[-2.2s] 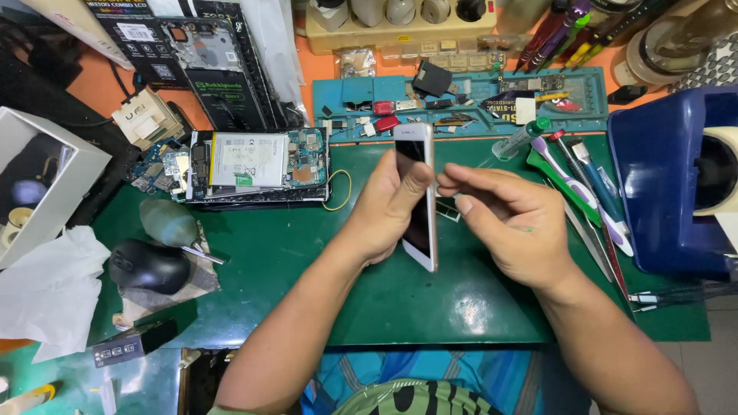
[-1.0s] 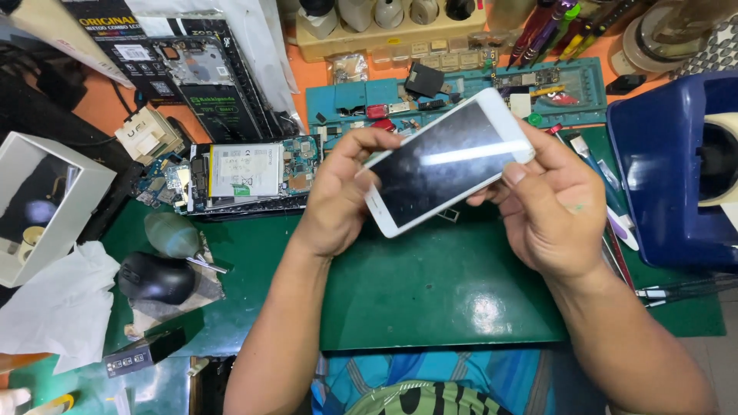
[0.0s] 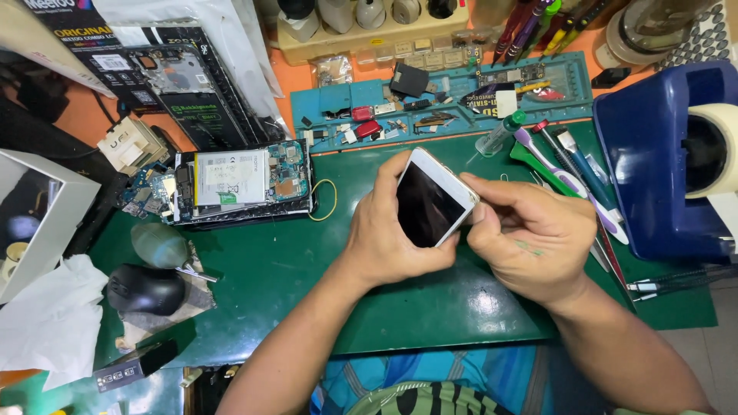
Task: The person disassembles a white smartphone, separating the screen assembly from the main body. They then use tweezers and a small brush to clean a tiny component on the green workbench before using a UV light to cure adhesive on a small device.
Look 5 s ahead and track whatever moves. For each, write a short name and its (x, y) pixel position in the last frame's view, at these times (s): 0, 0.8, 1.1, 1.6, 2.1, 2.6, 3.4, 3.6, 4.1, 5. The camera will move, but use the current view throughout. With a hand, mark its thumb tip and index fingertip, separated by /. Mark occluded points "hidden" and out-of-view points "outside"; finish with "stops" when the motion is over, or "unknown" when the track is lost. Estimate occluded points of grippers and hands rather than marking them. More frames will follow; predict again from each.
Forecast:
white smartphone screen assembly with battery: (436, 202) (416, 212) (416, 218) (461, 220) (405, 280) (398, 277) (401, 285) (401, 285) (405, 288) (422, 324)
left hand: (453, 239)/(410, 155) (413, 227)/(435, 169) (406, 224)/(440, 172) (436, 256)/(393, 126) (435, 283)/(359, 222) (428, 285)/(357, 225) (430, 288)/(364, 225) (431, 289)/(362, 227) (437, 298)/(360, 228) (457, 351)/(385, 284)
right hand: (474, 205)/(472, 179) (463, 217)/(449, 176) (461, 211)/(456, 188) (535, 265)/(545, 245) (457, 333)/(459, 327) (457, 334)/(458, 316) (453, 352)/(453, 328) (456, 344)/(456, 323) (468, 344)/(459, 321) (474, 359)/(469, 312)

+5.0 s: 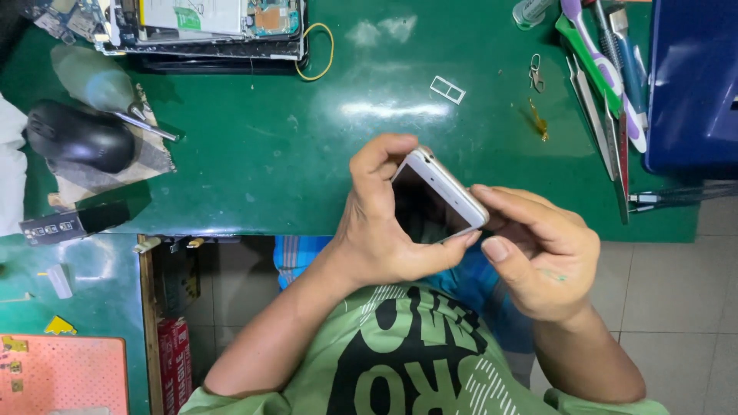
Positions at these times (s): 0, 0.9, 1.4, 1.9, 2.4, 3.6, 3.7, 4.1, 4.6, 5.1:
white smartphone screen assembly with battery: (436, 201) (436, 175) (441, 177) (438, 184) (397, 131) (385, 146) (388, 120) (395, 101) (315, 138) (320, 191)
gold phone back cover with black lining: hidden hidden hidden hidden hidden (408, 141) (407, 113) (431, 88) (437, 164) (459, 168)
left hand: (471, 233)/(407, 143) (441, 173)/(476, 183) (449, 181)/(478, 195) (441, 184)/(478, 208) (418, 175)/(418, 131) (438, 197)/(409, 152) (440, 159)/(408, 108) (428, 33)/(398, 19) (251, 117)/(254, 95) (285, 245)/(256, 211)
right hand: (487, 243)/(488, 196) (473, 204)/(475, 171) (487, 208)/(480, 172) (493, 217)/(478, 181) (438, 177)/(429, 146) (412, 190)/(419, 194) (419, 183)/(415, 165) (443, 154)/(438, 134) (498, 172)/(476, 156) (470, 235)/(490, 131)

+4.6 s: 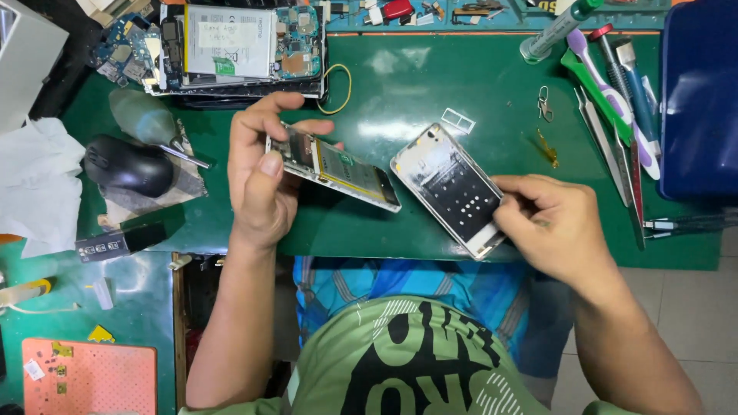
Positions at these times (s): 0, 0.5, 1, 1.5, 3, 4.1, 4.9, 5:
white smartphone screen assembly with battery: (334, 169) (338, 217) (345, 187) (371, 118) stops
gold phone back cover with black lining: (450, 191) (471, 196) (496, 221) (479, 217) (449, 211) (473, 211) (461, 216) (462, 216)
left hand: (279, 157)/(282, 135) (306, 268)/(280, 238) (313, 230)/(307, 207) (357, 166)/(348, 156) (424, 228)/(404, 208) (421, 191)/(434, 186) stops
right hand: (509, 200)/(487, 184) (483, 260)/(501, 161) (522, 257)/(511, 183) (507, 240)/(489, 192) (477, 242)/(474, 198) (494, 229)/(484, 191) (476, 239)/(477, 188) (477, 240)/(478, 188)

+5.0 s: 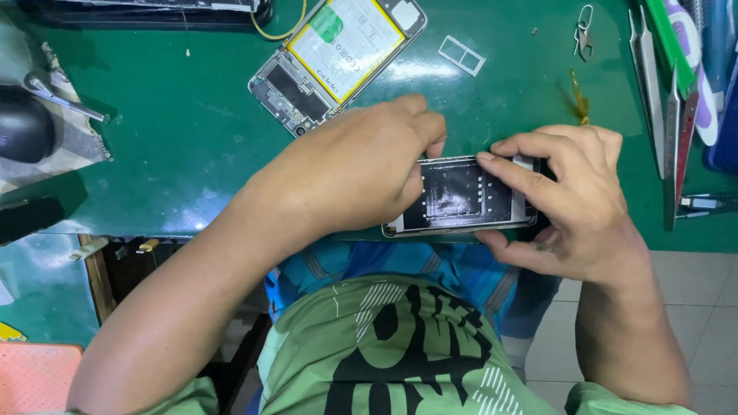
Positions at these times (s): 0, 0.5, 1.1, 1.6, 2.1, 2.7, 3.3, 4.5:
left hand: (405, 166)/(424, 159) (426, 168)/(425, 158) (435, 182)/(414, 175) (424, 169)/(427, 182) (439, 177)/(436, 177) (458, 167)/(447, 128) (470, 171)/(446, 100) (462, 175)/(442, 103)
right hand: (477, 226)/(484, 160) (475, 228)/(482, 159) (476, 227)/(483, 158) (477, 231)/(483, 166) (481, 233)/(497, 161) (491, 167)/(487, 161) (490, 166)/(493, 159) (484, 167)/(485, 159)

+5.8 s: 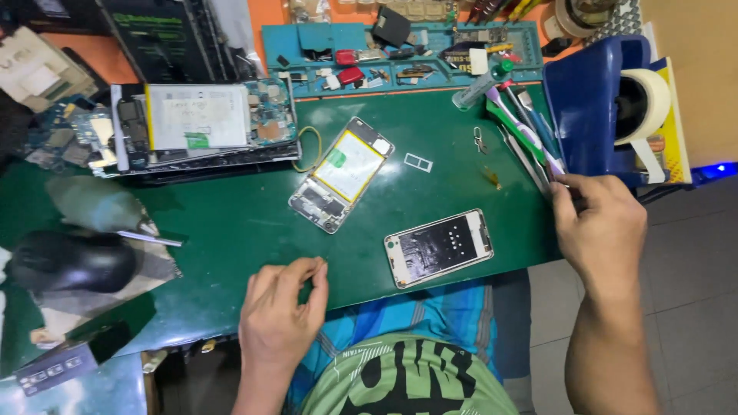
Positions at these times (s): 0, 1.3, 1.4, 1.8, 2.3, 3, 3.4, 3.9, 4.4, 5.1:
white smartphone screen assembly with battery: (341, 174) (341, 174) (341, 174) (341, 174) (344, 177) (351, 180) (357, 195) (355, 194) (354, 195) (338, 185)
silver tweezers: (526, 160) (529, 169) (529, 189) (361, 333) (208, 291) (215, 280) (214, 280) (211, 279) (210, 281) (240, 305)
left hand: (321, 267)/(315, 262) (326, 307)/(326, 300) (356, 318)/(377, 311) (336, 332)/(346, 310) (243, 292)/(249, 286) (251, 288)/(253, 277) (251, 289)/(250, 279) (250, 289)/(250, 278) (248, 290)/(248, 280) (280, 290)/(272, 277)
right hand: (558, 186)/(558, 179) (536, 188)/(550, 182) (533, 199)/(548, 196) (403, 336)/(388, 307) (387, 204)/(364, 167) (376, 197)/(333, 151) (383, 210)/(346, 185) (384, 201)/(350, 187) (382, 207)/(347, 188) (338, 296)/(318, 254)

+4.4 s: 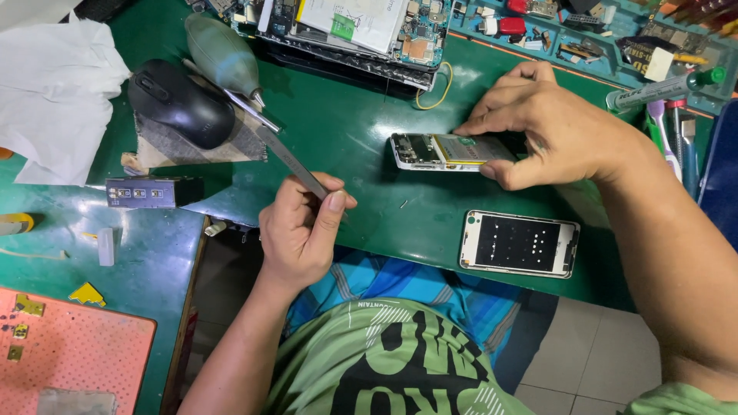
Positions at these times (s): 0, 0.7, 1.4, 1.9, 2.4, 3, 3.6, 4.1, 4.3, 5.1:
white smartphone screen assembly with battery: (454, 152) (443, 136) stops
gold phone back cover with black lining: (520, 244) (520, 244) (520, 244) (520, 244) (520, 244) (520, 244) (519, 242) (532, 225) (540, 228) (540, 228)
silver tweezers: (300, 171) (318, 206) (342, 238) (346, 244) (345, 245) (348, 243) (359, 256) (364, 234) (364, 226) (367, 234)
red tweezers: (678, 238) (678, 238) (678, 238) (678, 238) (678, 238) (678, 238) (678, 238) (678, 238) (678, 238) (660, 231)
left hand: (335, 195)/(334, 186) (362, 210)/(359, 193) (382, 217)/(372, 209) (386, 219)/(379, 215) (384, 217)/(380, 218) (389, 216)/(381, 215) (399, 217)/(391, 226) (408, 214)/(401, 215) (407, 212)/(399, 213) (412, 219)/(401, 222)
right hand: (490, 173)/(458, 140) (408, 242)/(406, 192) (403, 252)/(401, 197) (402, 250)/(402, 197) (403, 251)/(410, 199) (402, 250)/(399, 200) (479, 277)/(507, 213) (513, 262)/(554, 204) (631, 232)/(633, 242) (668, 247)/(663, 237)

